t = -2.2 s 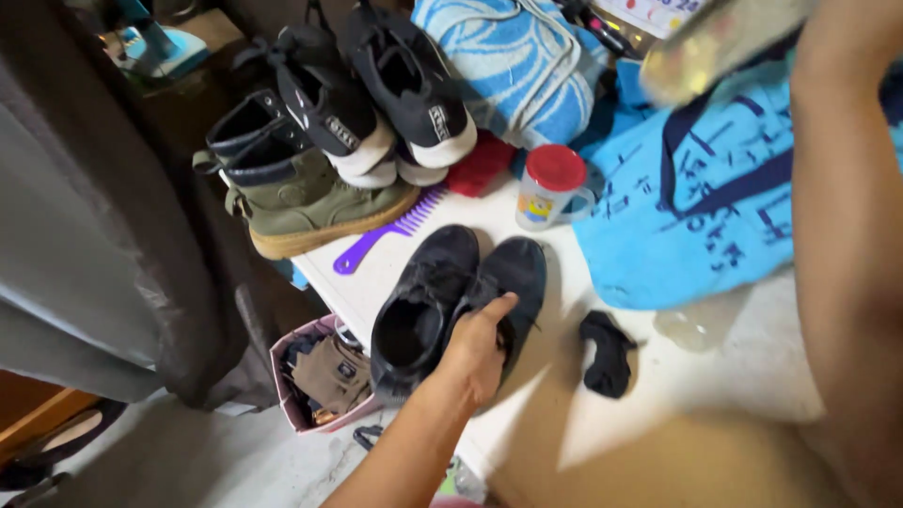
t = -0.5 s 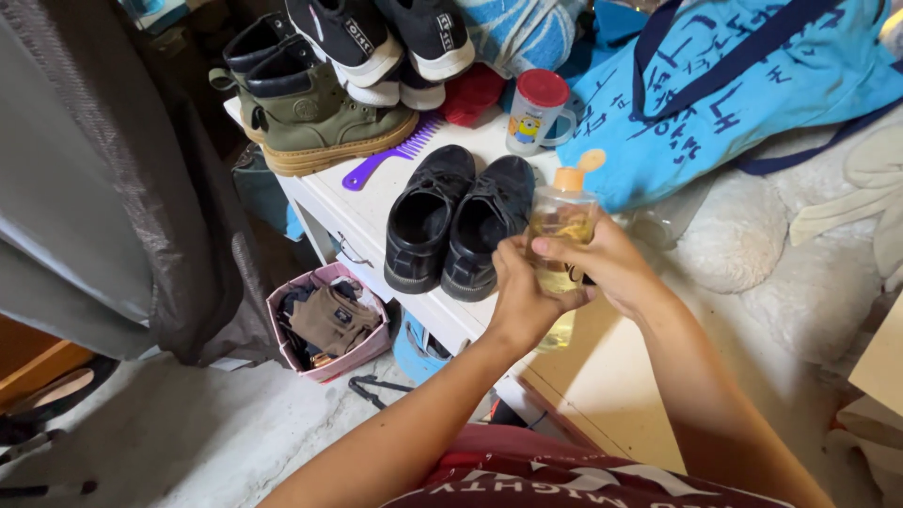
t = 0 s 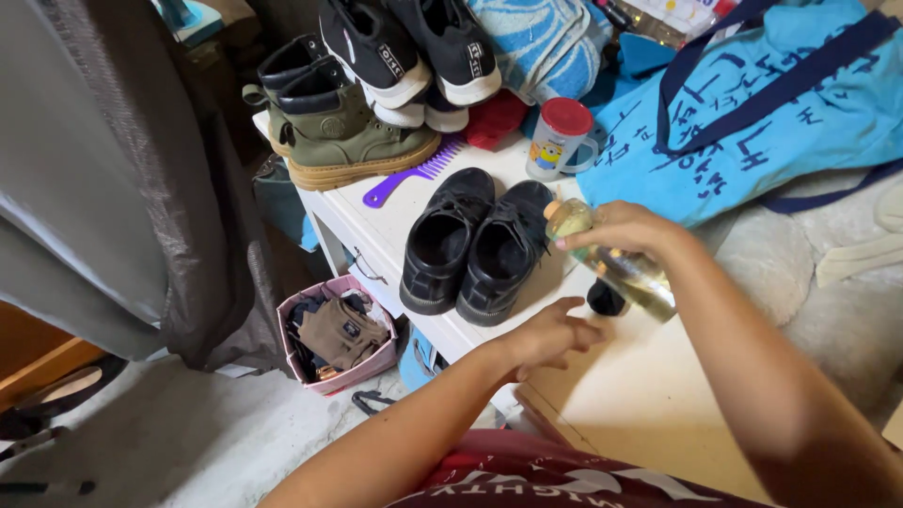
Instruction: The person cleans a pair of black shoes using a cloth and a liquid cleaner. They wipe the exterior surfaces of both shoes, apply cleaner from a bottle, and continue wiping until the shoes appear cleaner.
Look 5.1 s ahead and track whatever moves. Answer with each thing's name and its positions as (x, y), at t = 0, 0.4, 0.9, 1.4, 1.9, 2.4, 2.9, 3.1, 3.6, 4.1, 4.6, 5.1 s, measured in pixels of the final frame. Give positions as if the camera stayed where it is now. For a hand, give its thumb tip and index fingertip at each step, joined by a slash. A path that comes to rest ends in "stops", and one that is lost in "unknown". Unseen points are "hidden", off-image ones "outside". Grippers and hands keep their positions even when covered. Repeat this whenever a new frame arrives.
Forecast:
clear bottle of yellow liquid with orange cap: (614, 262) (612, 227) (609, 221) (617, 230) (602, 211) (581, 196) (602, 208) (614, 230) (618, 280) (590, 254) (602, 265) (678, 259)
left hand: (604, 331)/(579, 298) (593, 318)/(588, 304) (583, 316)/(581, 306) (581, 315)/(581, 307) (579, 315)/(581, 310) (571, 311)/(572, 305) (569, 308)/(569, 302) (567, 308)/(568, 303) (563, 320)/(562, 312) (600, 307)/(562, 241) (606, 322)/(570, 272) (584, 299)/(581, 269)
right hand: (563, 244)/(581, 239) (576, 245)/(589, 211) (570, 238)/(586, 205) (575, 242)/(600, 211) (563, 227)/(585, 192) (547, 222)/(555, 165) (558, 219)/(581, 180) (568, 237)/(590, 206) (568, 276)/(586, 253) (568, 233)/(604, 162) (575, 239)/(605, 194) (650, 260)/(707, 216)

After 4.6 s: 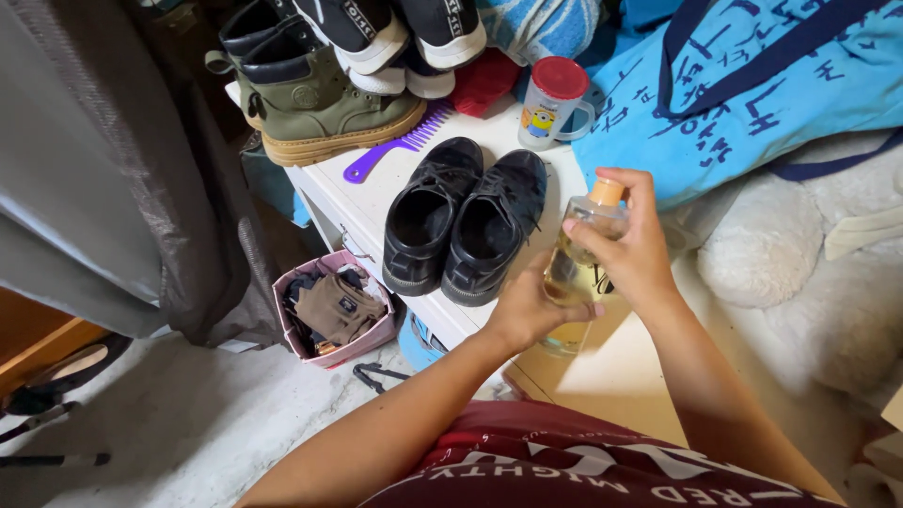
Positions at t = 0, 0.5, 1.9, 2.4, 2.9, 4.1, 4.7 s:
clear bottle of yellow liquid with orange cap: (581, 265) (664, 264) (672, 269) stops
black lace-up shoe: (495, 227) (495, 227) (522, 206) (513, 223) (507, 210) (490, 211) (476, 224)
black cloth: (573, 275) (573, 275) (573, 254) (568, 157) (528, 212) (627, 129) (568, 160)
left hand: (599, 315)/(564, 259) (577, 289)/(575, 256) (503, 194)/(530, 195) (504, 199)/(536, 202) (478, 181)/(514, 183) (578, 255)/(547, 264) (576, 260)/(547, 262)
right hand: (565, 226)/(599, 176) (648, 248)/(713, 200) (577, 234)/(568, 219) (552, 176)/(548, 156) (542, 200)/(528, 176) (611, 139)/(590, 116) (585, 157)/(567, 140)

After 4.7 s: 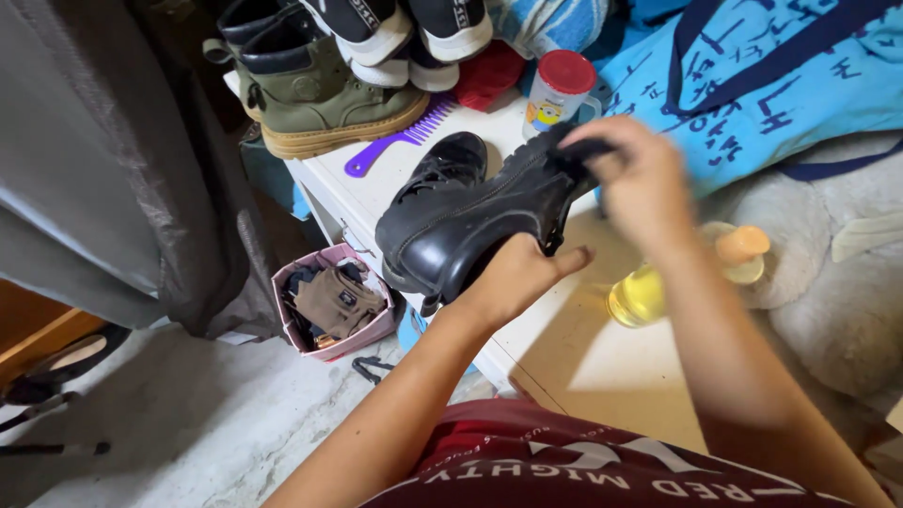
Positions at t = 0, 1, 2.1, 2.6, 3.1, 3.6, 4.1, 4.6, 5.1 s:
black lace-up shoe: (487, 219) (488, 220) (482, 230) (472, 239) (487, 230) (479, 233) (483, 226) (465, 229) (521, 233)
black cloth: (590, 155) (601, 161) (556, 183) (514, 207) (576, 192) (529, 222) (553, 198) (481, 228) (435, 274)
left hand: (589, 256)/(559, 258) (590, 266)/(565, 240) (565, 273)/(540, 255) (561, 271)/(541, 262) (568, 270)/(555, 255) (568, 269)/(566, 242) (560, 287)/(549, 273) (569, 284)/(570, 244) (585, 317)/(584, 274)
right hand: (601, 151)/(583, 134) (589, 175)/(569, 158) (572, 191)/(531, 181) (556, 205)/(513, 191) (557, 199)/(534, 175) (551, 217)/(519, 194) (558, 215)/(519, 194) (512, 231)/(461, 232) (493, 247)/(440, 253)

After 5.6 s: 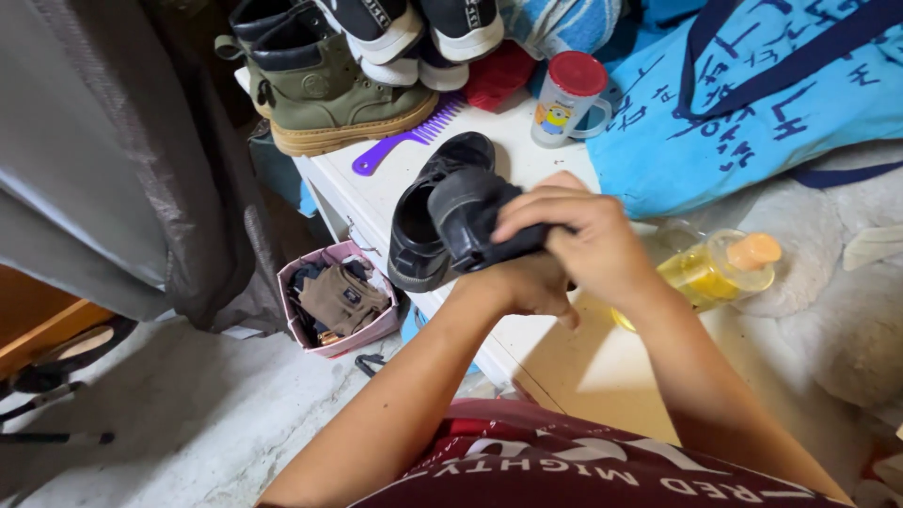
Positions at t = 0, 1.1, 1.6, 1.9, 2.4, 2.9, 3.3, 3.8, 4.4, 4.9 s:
black lace-up shoe: (483, 222) (467, 222) (483, 230) (508, 229) (543, 190) (545, 166) (538, 190) (512, 195) (521, 197) (512, 199)
black cloth: (522, 240) (441, 256) (548, 234) (687, 148) (585, 128) (547, 180) (580, 200) (538, 225) (557, 220) (515, 222)
left hand: (571, 330)/(565, 289) (570, 335)/(575, 276) (569, 328)/(555, 284) (579, 283)/(563, 258) (543, 184)/(560, 177) (494, 153)/(545, 153) (537, 185)/(573, 185) (587, 275)/(586, 231) (593, 272)/(594, 228) (582, 267)/(576, 218)
right hand: (545, 247)/(495, 241) (506, 240)/(452, 239) (568, 240)/(527, 232) (670, 155)/(681, 123) (609, 157)/(581, 123) (584, 184)/(551, 153) (616, 199)/(569, 185) (565, 225)/(525, 227) (580, 206)/(540, 199) (550, 232)/(502, 222)

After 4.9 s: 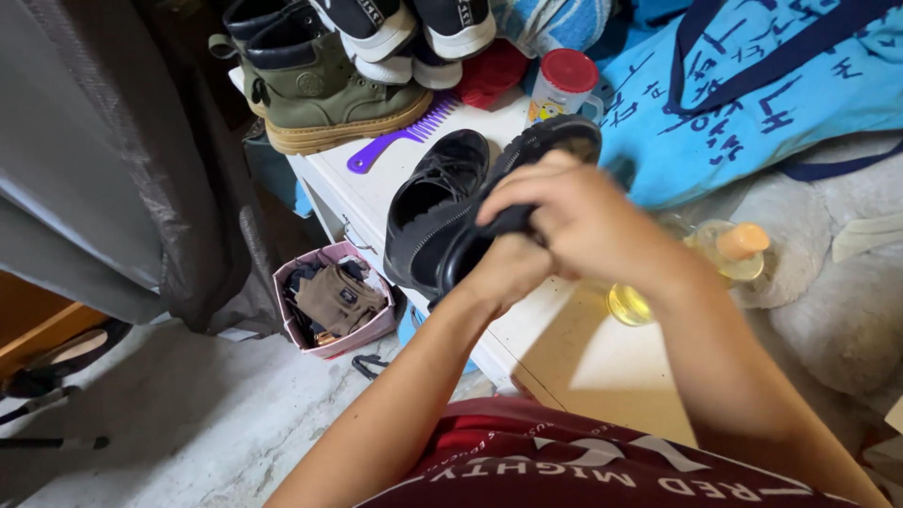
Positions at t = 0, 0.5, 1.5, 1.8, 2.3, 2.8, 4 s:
black lace-up shoe: (505, 198) (526, 172) (528, 199) (533, 207) stops
black cloth: (508, 220) (537, 230) (557, 265) (589, 173) (577, 181) (613, 175) (603, 180)
left hand: (575, 264)/(568, 216) (455, 144)/(520, 145) (456, 171)/(518, 172) (458, 179)/(519, 172) (454, 182)/(514, 176) stops
right hand: (542, 230)/(495, 221) (567, 232)/(525, 200) (563, 253)/(542, 225) (605, 174)/(599, 138) (614, 197)/(580, 151) (621, 174)/(617, 137) (618, 200)/(594, 154)

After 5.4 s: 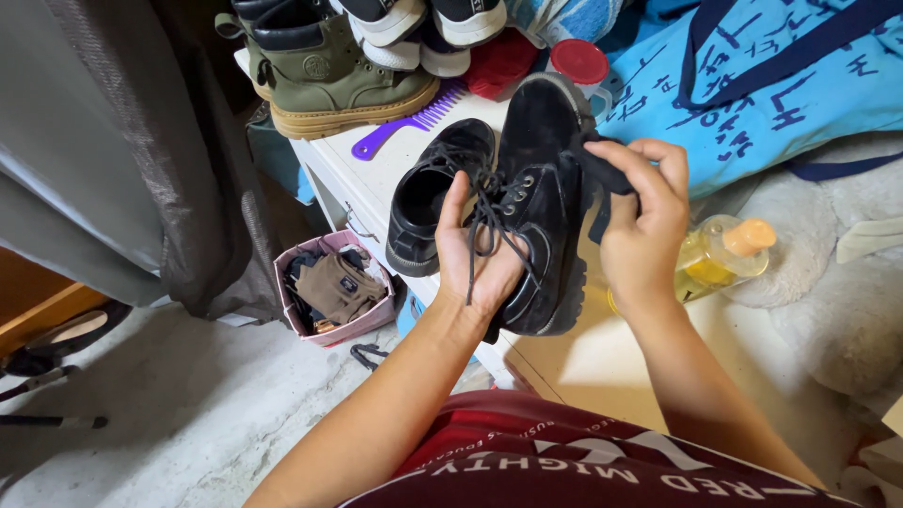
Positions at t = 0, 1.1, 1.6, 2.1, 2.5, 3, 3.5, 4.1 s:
black lace-up shoe: (542, 205) (532, 219) (544, 232) (531, 246) (512, 244) (538, 211) (528, 199) (538, 197)
black cloth: (604, 176) (542, 188) (573, 176) (635, 165) (589, 238) (605, 194) (547, 195) (552, 192)
left hand: (460, 174)/(524, 167) (496, 172)/(556, 173) (534, 182)/(585, 190) (512, 191)/(545, 190) (565, 255)/(557, 258) (471, 198)/(509, 188) (463, 189)/(478, 215) (468, 184)/(494, 204)
right hand: (611, 198)/(583, 160) (592, 183)/(547, 154) (597, 177)/(552, 147) (632, 181)/(640, 135) (599, 236)/(597, 204) (610, 202)/(606, 156) (580, 215)/(528, 175) (590, 204)/(540, 167)

